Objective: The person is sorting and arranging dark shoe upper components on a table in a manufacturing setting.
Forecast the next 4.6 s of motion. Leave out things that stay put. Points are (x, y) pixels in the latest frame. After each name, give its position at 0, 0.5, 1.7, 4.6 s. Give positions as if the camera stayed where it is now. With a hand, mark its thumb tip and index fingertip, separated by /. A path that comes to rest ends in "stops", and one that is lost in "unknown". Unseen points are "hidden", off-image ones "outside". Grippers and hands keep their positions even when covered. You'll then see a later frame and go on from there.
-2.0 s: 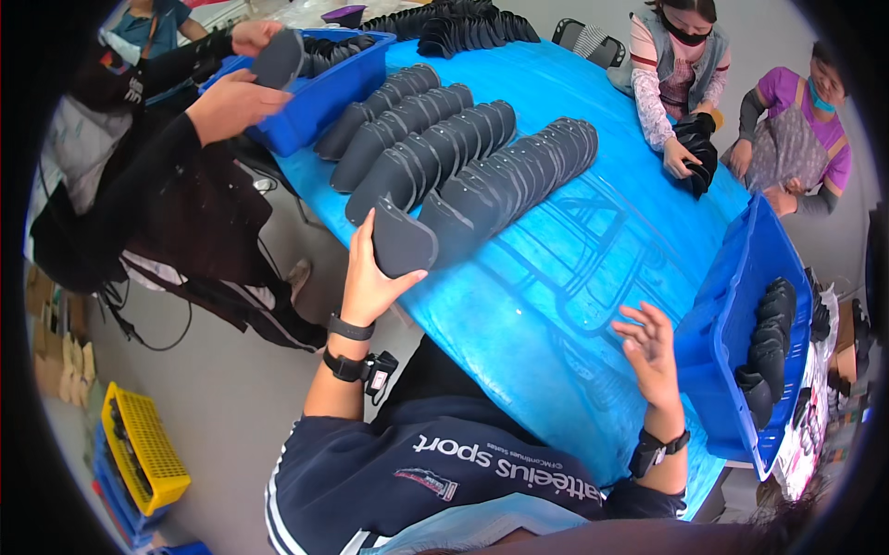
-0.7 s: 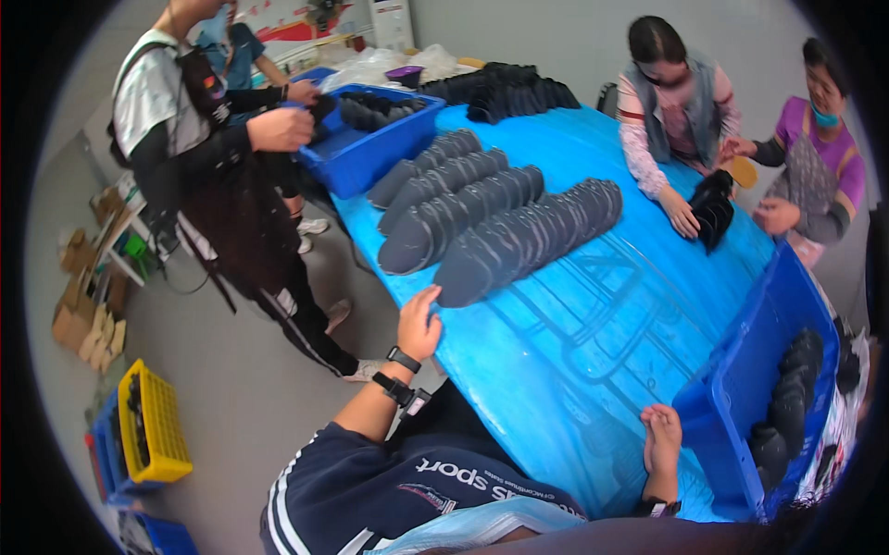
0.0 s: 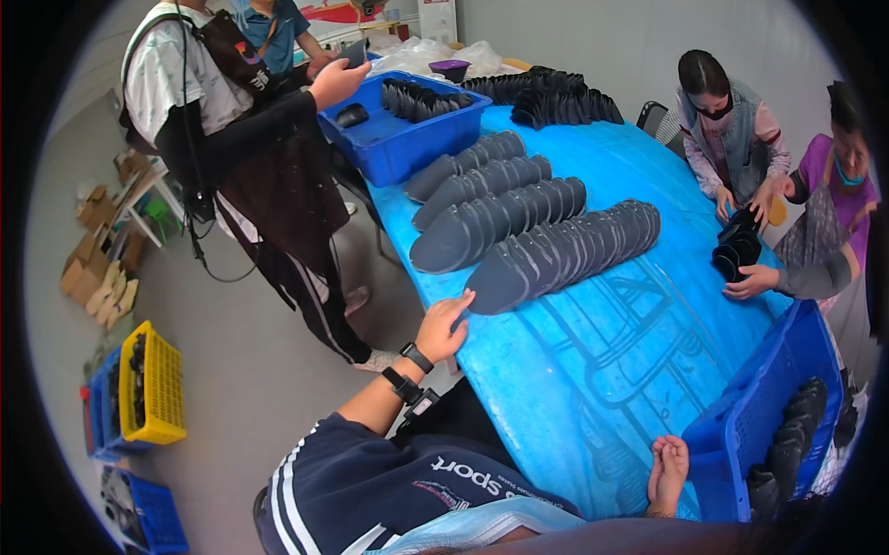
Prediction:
left hand: (463, 320)/(471, 292) (458, 322)/(475, 306) (449, 320)/(458, 318) (443, 316)/(451, 312)

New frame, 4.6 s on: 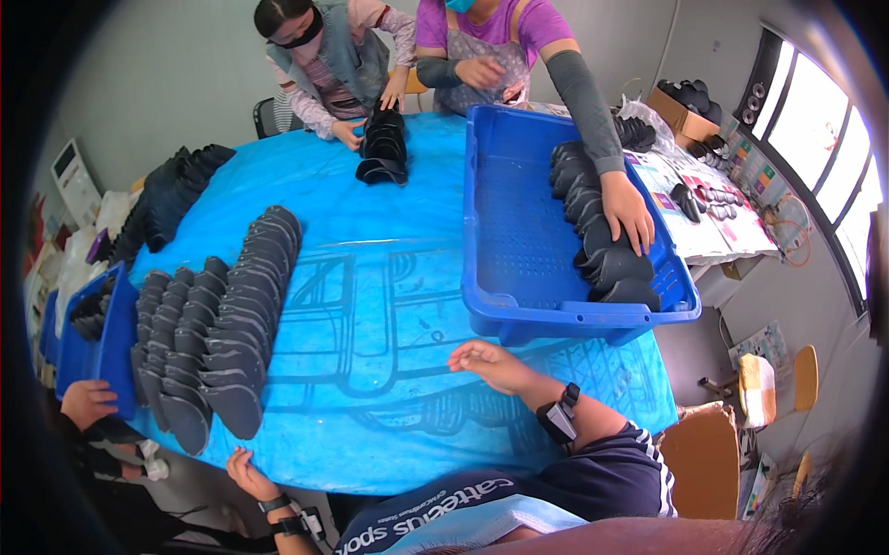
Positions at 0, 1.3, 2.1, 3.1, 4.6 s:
left hand: (247, 458)/(247, 450) (242, 454)/(239, 444) (163, 394)/(147, 378) (158, 371)/(137, 343) (318, 419)/(303, 372)

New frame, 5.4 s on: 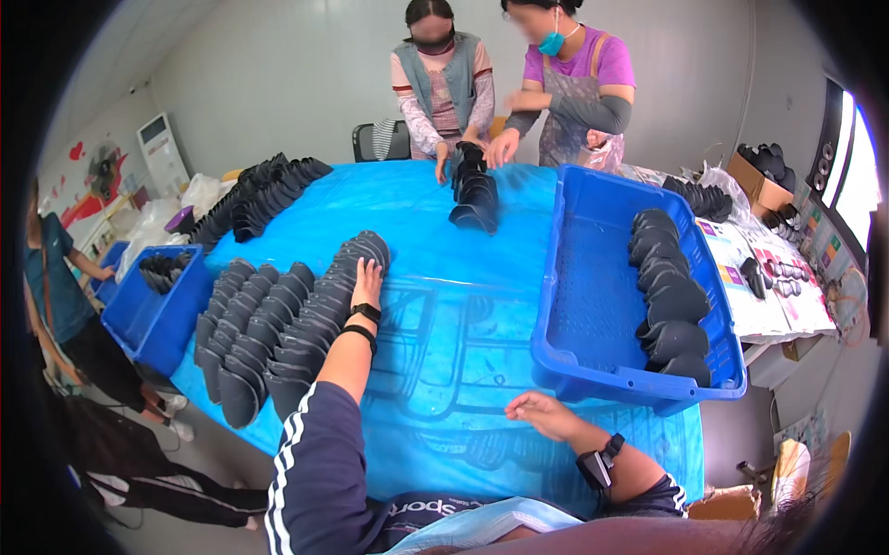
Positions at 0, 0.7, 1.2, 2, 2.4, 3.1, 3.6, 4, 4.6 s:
left hand: (373, 290)/(381, 272) (425, 273)/(440, 250) (542, 302)/(571, 289) (365, 371)/(369, 376) (357, 368)/(364, 376) (363, 376)/(361, 372) (354, 371)/(342, 373) (354, 371)/(344, 372) (356, 373)/(352, 370)
right hand: (518, 407)/(510, 403) (513, 410)/(505, 406) (517, 408)/(510, 403) (522, 403)/(514, 399) (524, 404)/(516, 400) (524, 404)/(518, 399) (526, 403)/(520, 399) (526, 406)/(519, 401) (525, 430)/(512, 404)

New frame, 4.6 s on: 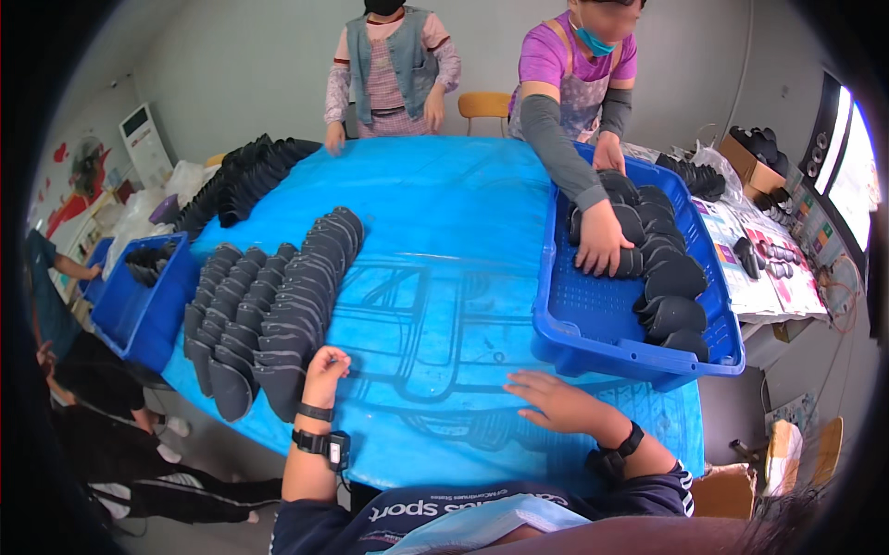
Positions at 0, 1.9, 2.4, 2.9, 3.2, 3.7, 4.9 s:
right hand: (523, 408)/(509, 382) (518, 397)/(509, 372) (518, 398)/(509, 373) (540, 397)/(525, 378) (650, 313)/(656, 318) (400, 199)/(382, 135) (616, 262)/(620, 223)

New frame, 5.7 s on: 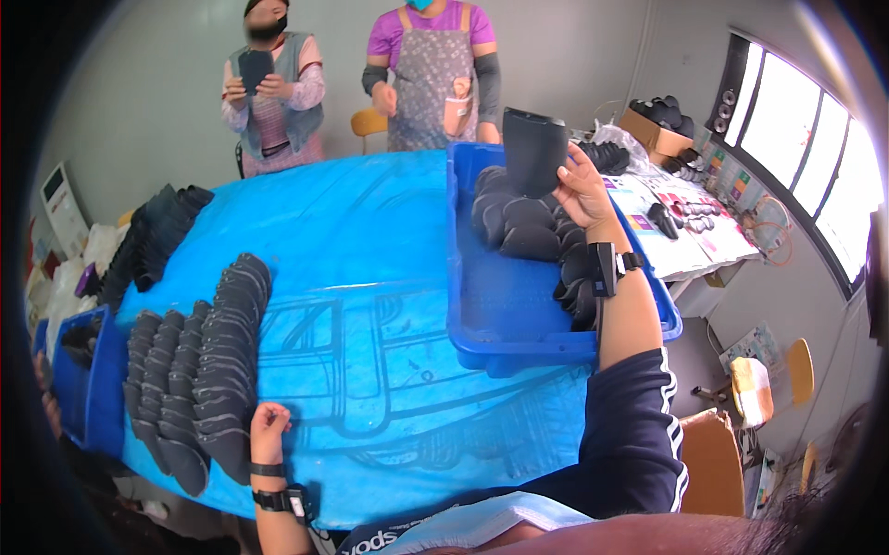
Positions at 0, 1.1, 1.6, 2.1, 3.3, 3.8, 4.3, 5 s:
dark gray shoe upper piece: (533, 153) (574, 124) (506, 149) (465, 118) (465, 118) (517, 252) (542, 244) (528, 242)
left hand: (287, 409)/(282, 408) (281, 398)/(250, 375) (249, 347)/(214, 340) (272, 240)/(232, 210) (218, 352)/(188, 375) (228, 381)/(195, 395) (238, 387)/(206, 388) (151, 405)/(142, 397)
right hand: (561, 165)/(560, 140) (598, 145)/(603, 133) (538, 162)/(549, 153) (481, 151)/(503, 140) (510, 198)/(528, 175) (544, 250)/(550, 243) (562, 230)/(566, 217) (528, 259)/(534, 228)

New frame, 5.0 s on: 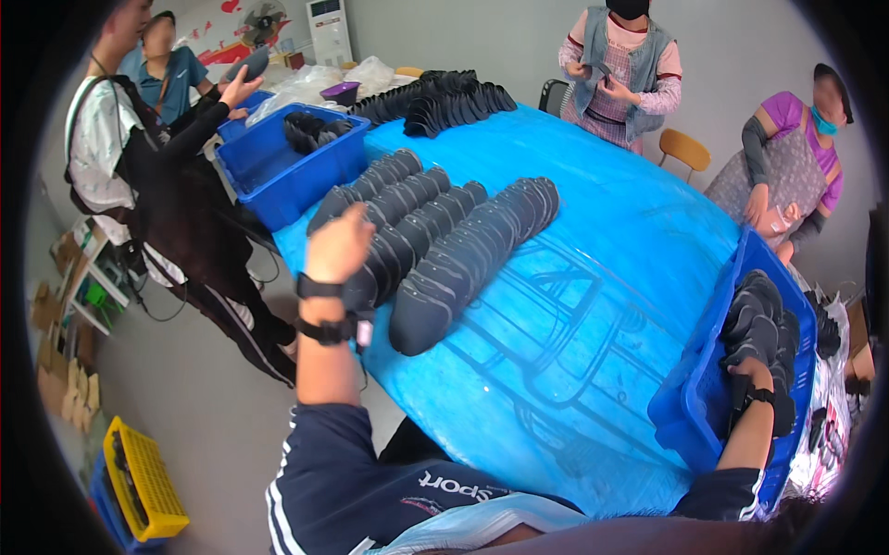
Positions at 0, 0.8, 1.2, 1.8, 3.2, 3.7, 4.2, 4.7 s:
left hand: (371, 225)/(365, 212) (529, 332)/(538, 321) (530, 335)/(539, 323) (524, 328)/(530, 300) (474, 270)/(471, 236) (437, 97)/(423, 63) (694, 317)/(729, 316) (445, 146)/(409, 120)
right hand: (732, 370)/(751, 349) (723, 364)/(730, 349) (726, 365)/(730, 355) (719, 336)/(717, 327) (702, 339)/(710, 335) stops

